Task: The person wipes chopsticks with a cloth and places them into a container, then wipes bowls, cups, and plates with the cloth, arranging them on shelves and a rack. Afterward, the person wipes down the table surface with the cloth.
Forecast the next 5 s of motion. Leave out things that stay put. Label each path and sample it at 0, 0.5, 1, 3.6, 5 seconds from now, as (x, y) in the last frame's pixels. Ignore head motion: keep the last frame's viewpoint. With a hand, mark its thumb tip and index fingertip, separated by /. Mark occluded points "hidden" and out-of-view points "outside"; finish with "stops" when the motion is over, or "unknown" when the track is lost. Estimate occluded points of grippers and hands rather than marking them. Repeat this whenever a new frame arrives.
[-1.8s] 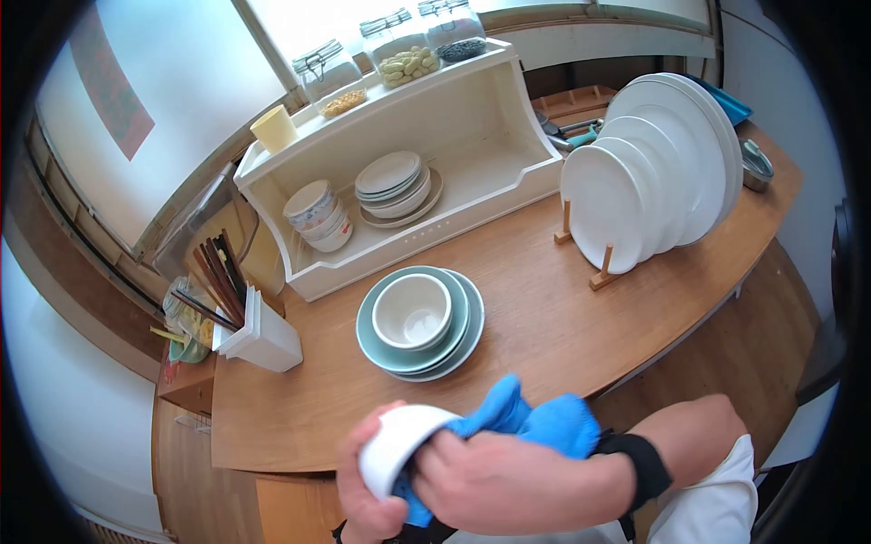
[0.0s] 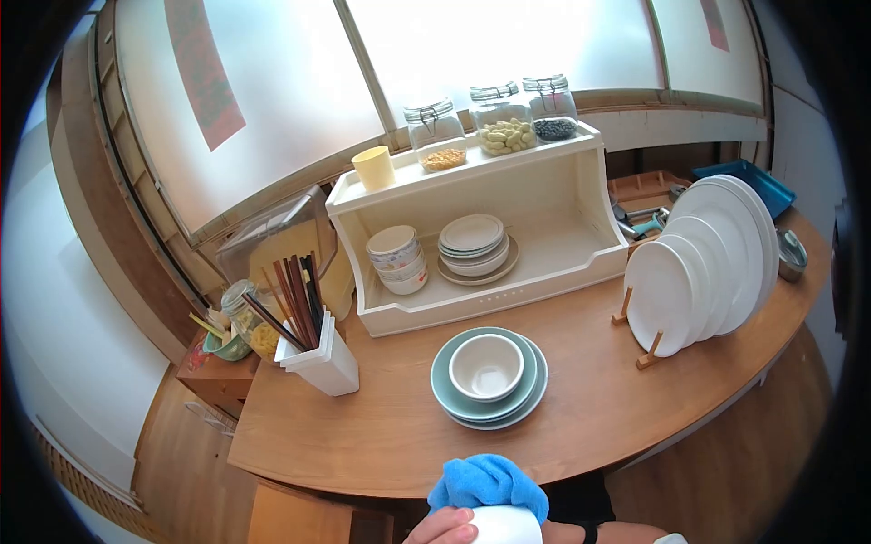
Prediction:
blue cloth: (487, 484) (429, 502) (448, 497) (510, 506) (451, 494)
white cup with handle: (501, 528) (480, 525) (458, 522) (452, 538) (408, 500)
left hand: outside outside/(469, 530) outside outside/(422, 536) (389, 512)/(387, 478)
right hand: (495, 480)/(477, 462) outside outside/(408, 509) (491, 511)/(480, 491) (452, 535)/(444, 516)

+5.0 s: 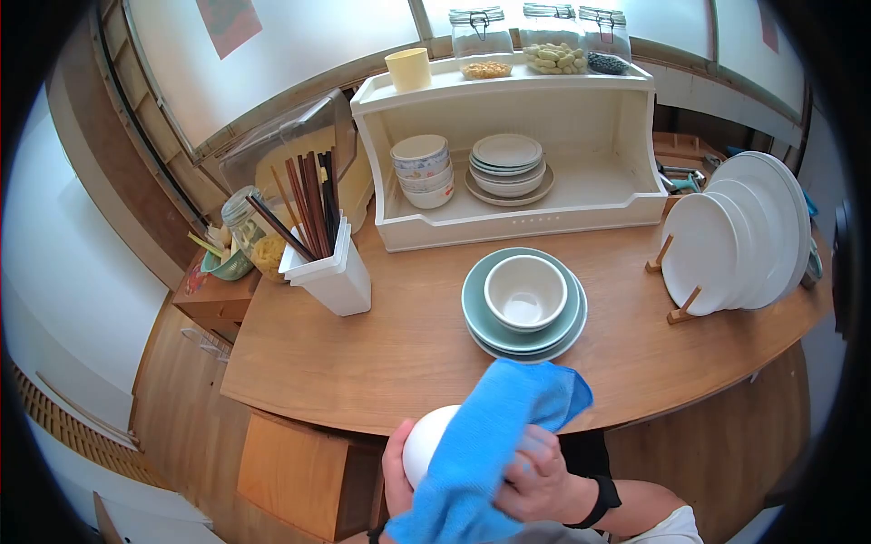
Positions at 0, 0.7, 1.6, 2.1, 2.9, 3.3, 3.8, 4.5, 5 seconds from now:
blue cloth: (487, 442) (489, 504) (559, 496) (453, 471) (551, 446) (500, 404) (483, 451) (564, 460) (571, 471)
white cup with handle: (433, 446) (464, 460) (494, 467) (484, 475) (467, 489) (453, 479) (396, 404) (400, 327) (393, 327)
left hand: (414, 464)/(405, 418) (466, 518)/(417, 430) (484, 532)/(454, 426) (510, 490)/(484, 407) (433, 513)/(389, 470) (479, 514)/(385, 470) (341, 410)/(352, 370) (368, 328)/(370, 316) (521, 278)/(506, 253)
right hand: (483, 492)/(479, 469) (490, 508)/(449, 483) (487, 516)/(467, 483) (496, 466)/(473, 428) (494, 466)/(496, 418) (456, 480)/(453, 429) (453, 489)/(451, 457) (543, 487)/(544, 457) (550, 501)/(561, 492)

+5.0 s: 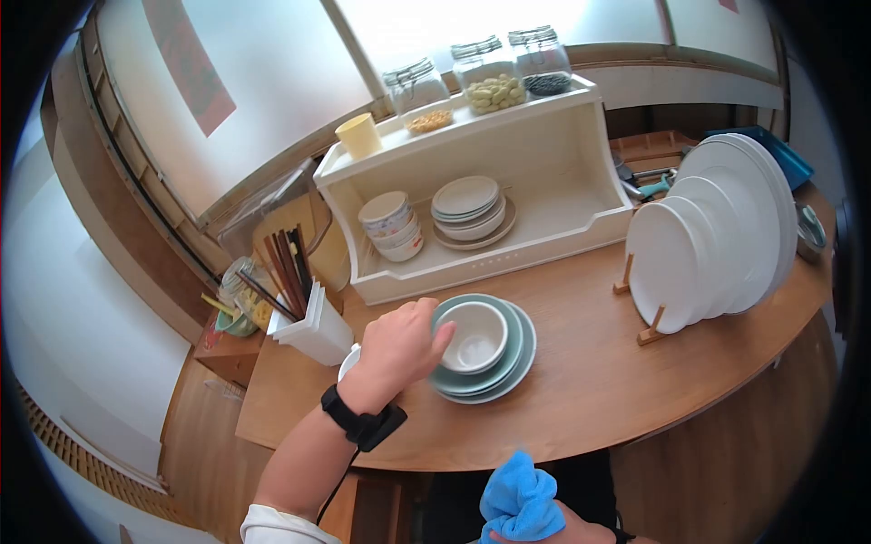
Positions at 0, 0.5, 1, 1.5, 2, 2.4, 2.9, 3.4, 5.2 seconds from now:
blue cloth: (520, 500) (546, 491) (549, 448) (511, 460) (516, 436) (513, 442) (509, 459) (521, 475) (492, 459)
small white bowl with dark stripes: (472, 337) (468, 340) (490, 485) (467, 492) (463, 494) (459, 496) (436, 467) (430, 485) (483, 488)
left hand: (450, 327)/(438, 305) (443, 324)/(439, 306) (493, 521)/(502, 481) (451, 540)/(455, 506) outside/(431, 537) (477, 541)/(479, 470) (456, 515)/(427, 449) outside/(420, 512) outside/(459, 538)
right hand: (500, 528)/(508, 520) (518, 531)/(523, 519) (492, 470)/(503, 441) (471, 464)/(456, 451) (493, 463)/(489, 438) (524, 447)/(499, 418) (486, 495)/(487, 472) (466, 527)/(467, 481) (446, 507)/(451, 459)

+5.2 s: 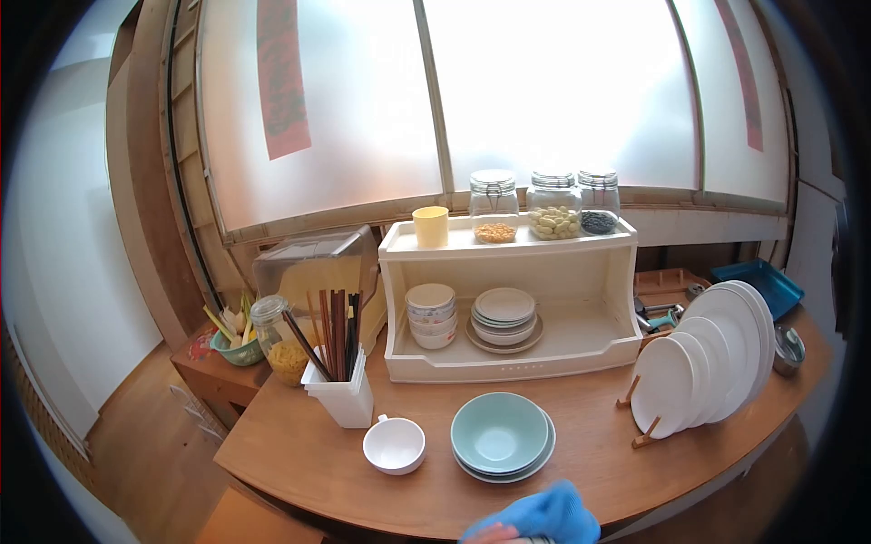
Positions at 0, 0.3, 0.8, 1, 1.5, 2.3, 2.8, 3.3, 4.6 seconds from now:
blue cloth: (547, 514) (554, 516) (541, 517) (547, 522) (539, 512) (547, 519) (571, 538) (574, 538) outside
small white bowl with dark stripes: (528, 541) (517, 540) (500, 538) hidden hidden hidden outside (501, 534) (480, 525)
left hand: outside outside outside/(487, 531) outside outside outside outside outside/(482, 511) outside/(476, 503)
right hand: outside/(513, 515) outside/(517, 520) outside/(510, 526) outside/(516, 517) (529, 513)/(518, 485) (538, 498)/(515, 477) outside/(520, 516) (547, 540)/(538, 530) outside/(457, 536)

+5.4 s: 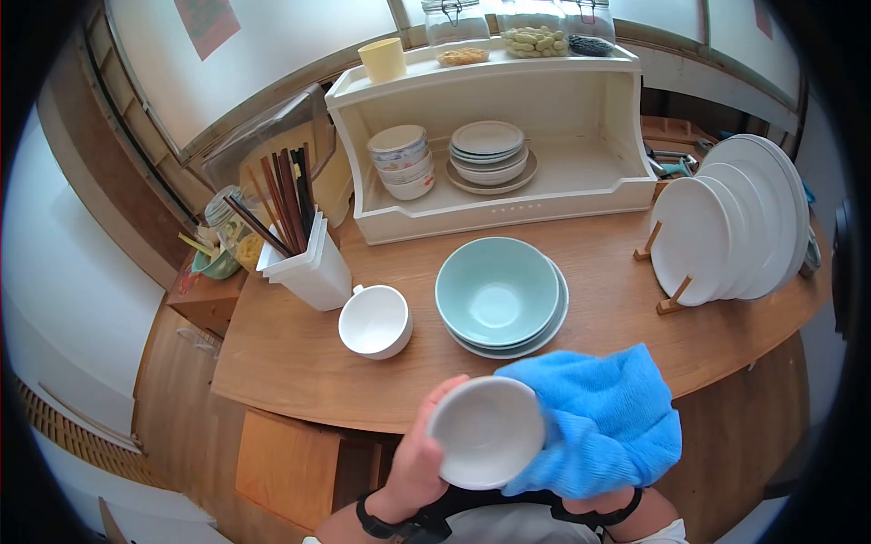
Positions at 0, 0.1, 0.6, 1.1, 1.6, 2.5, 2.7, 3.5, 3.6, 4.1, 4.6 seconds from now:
blue cloth: (599, 422) (591, 395) (540, 436) (518, 467) (532, 479) (538, 469) (544, 467) (574, 467) (591, 467) (620, 388) (599, 455)
small white bowl with dark stripes: (486, 432) (491, 462) (472, 430) (328, 362) (361, 309) stops
light teal bowl: (497, 291) (497, 291) (497, 291) (497, 291) (497, 291) (497, 291) (497, 291) (498, 286) (500, 281) (538, 412) (497, 418)
left hand: (429, 442)/(462, 383) (480, 475)/(490, 399) (467, 458)/(451, 393) (293, 352)/(303, 336) (328, 300)/(338, 297) (342, 314)/(337, 300) (380, 349)/(365, 317) (455, 261)/(438, 259) (451, 256)/(437, 251) (506, 445)/(499, 349) (407, 429)/(473, 387)
right hand: (529, 451)/(531, 423) (532, 449)/(536, 422) (489, 434)/(493, 427) (501, 439)/(480, 432) (503, 487)/(515, 499) (511, 480)/(518, 482) (521, 470)/(529, 476) (533, 493)/(555, 492) (548, 502)/(569, 496) (582, 422)/(586, 391) (504, 448)/(522, 406)

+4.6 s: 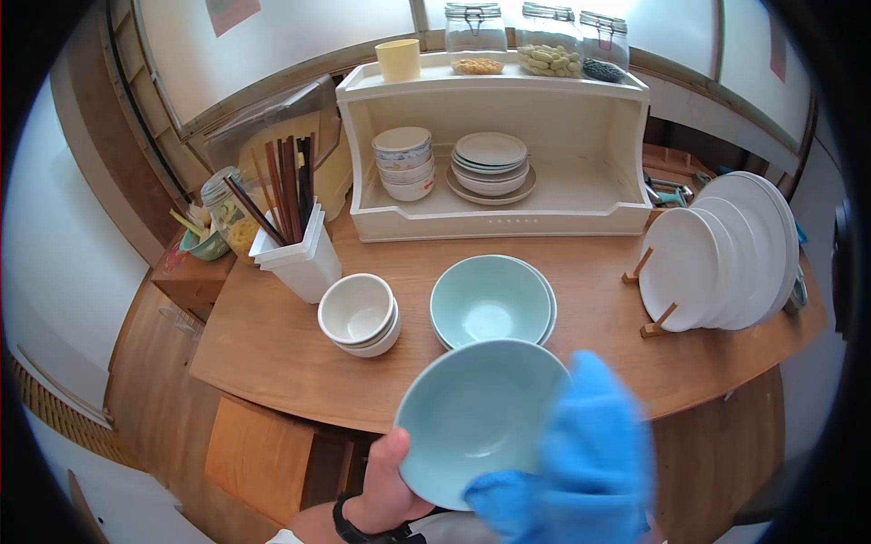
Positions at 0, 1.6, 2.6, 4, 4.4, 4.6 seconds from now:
blue cloth: (585, 462) (548, 383) (639, 443) (544, 411) (523, 482) (520, 464)
light teal bowl: (483, 423) (546, 475) (544, 476) (461, 444) (483, 450) (477, 452)
left hand: (397, 428)/(460, 391) (391, 498)/(414, 404) (503, 539)/(512, 497) (463, 540)/(435, 398) outside/(461, 410) outside/(463, 404)
right hand: (495, 451)/(513, 412) (497, 444)/(510, 410) (570, 440)/(581, 402) (523, 416)/(507, 412) (493, 482)/(472, 454) (485, 486)/(474, 460)

